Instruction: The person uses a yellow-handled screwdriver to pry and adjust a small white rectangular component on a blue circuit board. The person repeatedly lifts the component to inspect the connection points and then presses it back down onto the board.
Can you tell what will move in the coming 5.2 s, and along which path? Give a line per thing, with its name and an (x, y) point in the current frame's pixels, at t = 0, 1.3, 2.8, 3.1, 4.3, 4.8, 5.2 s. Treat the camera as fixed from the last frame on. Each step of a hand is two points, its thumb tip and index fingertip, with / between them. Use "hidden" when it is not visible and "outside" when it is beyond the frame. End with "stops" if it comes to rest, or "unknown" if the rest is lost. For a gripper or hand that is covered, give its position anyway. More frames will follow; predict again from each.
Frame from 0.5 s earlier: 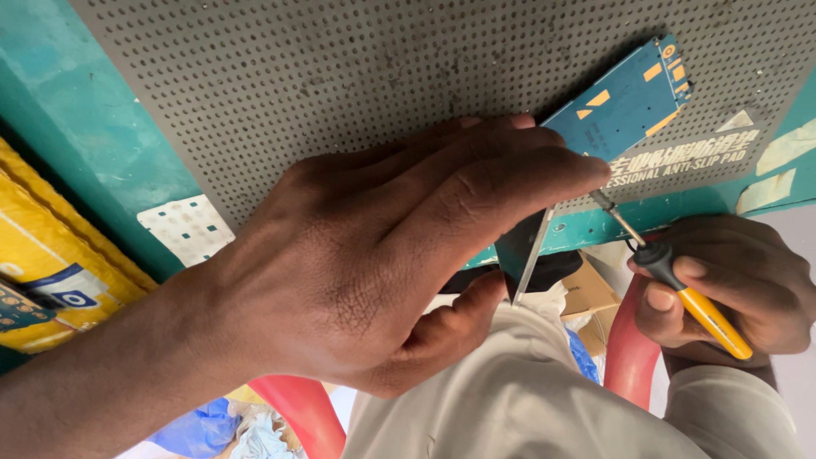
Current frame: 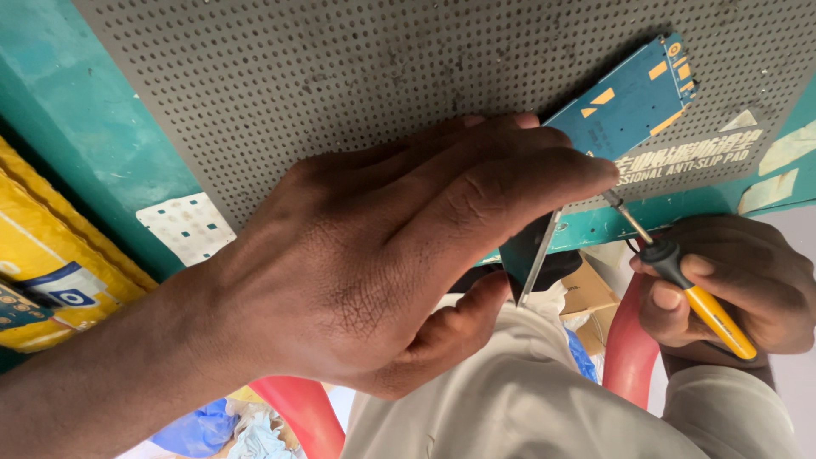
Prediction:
yellow-handled soldering iron tool: (678, 274) (673, 275) (704, 300) (682, 292) (642, 286) stops
small white-edged rectangular screen: (529, 254) (531, 254) (597, 255) (625, 252) (634, 234) (641, 236) (646, 236)
blue circuit board: (618, 111) (622, 112) (665, 118) (682, 112) (677, 117) (679, 120) (682, 125)
left hand: (492, 270)/(579, 165) (492, 275)/(580, 170) (566, 234)/(590, 204) (568, 249)/(623, 197) (591, 233)/(631, 196) (596, 229)/(637, 198) (603, 229)/(648, 192)
right hand: (655, 285)/(701, 259) (648, 286)/(688, 261) (682, 325)/(716, 289) (671, 320)/(709, 283) (627, 300)/(663, 285) (623, 300)/(660, 288) (625, 307)/(661, 291)

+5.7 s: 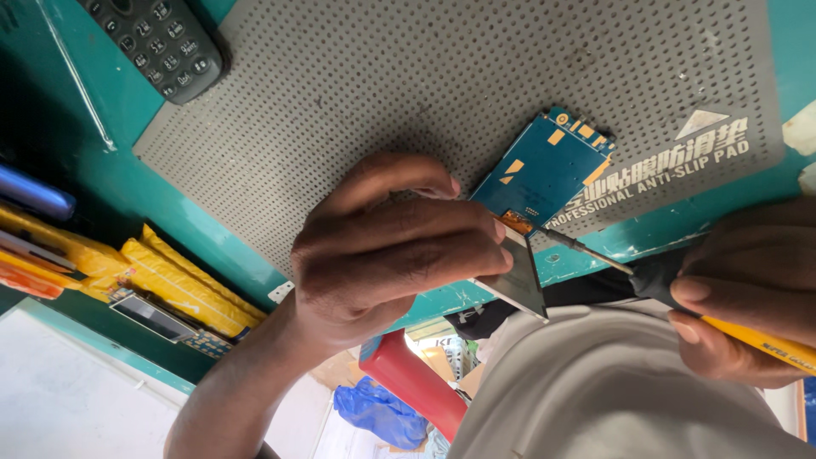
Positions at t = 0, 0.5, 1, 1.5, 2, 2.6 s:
yellow-handled soldering iron tool: (673, 292) (665, 294) (662, 292) (661, 291) stops
right hand: (671, 306)/(687, 291) (658, 314)/(676, 289) (654, 307)/(673, 292) (651, 312)/(671, 291) (653, 307)/(667, 290) (648, 308)/(662, 290)

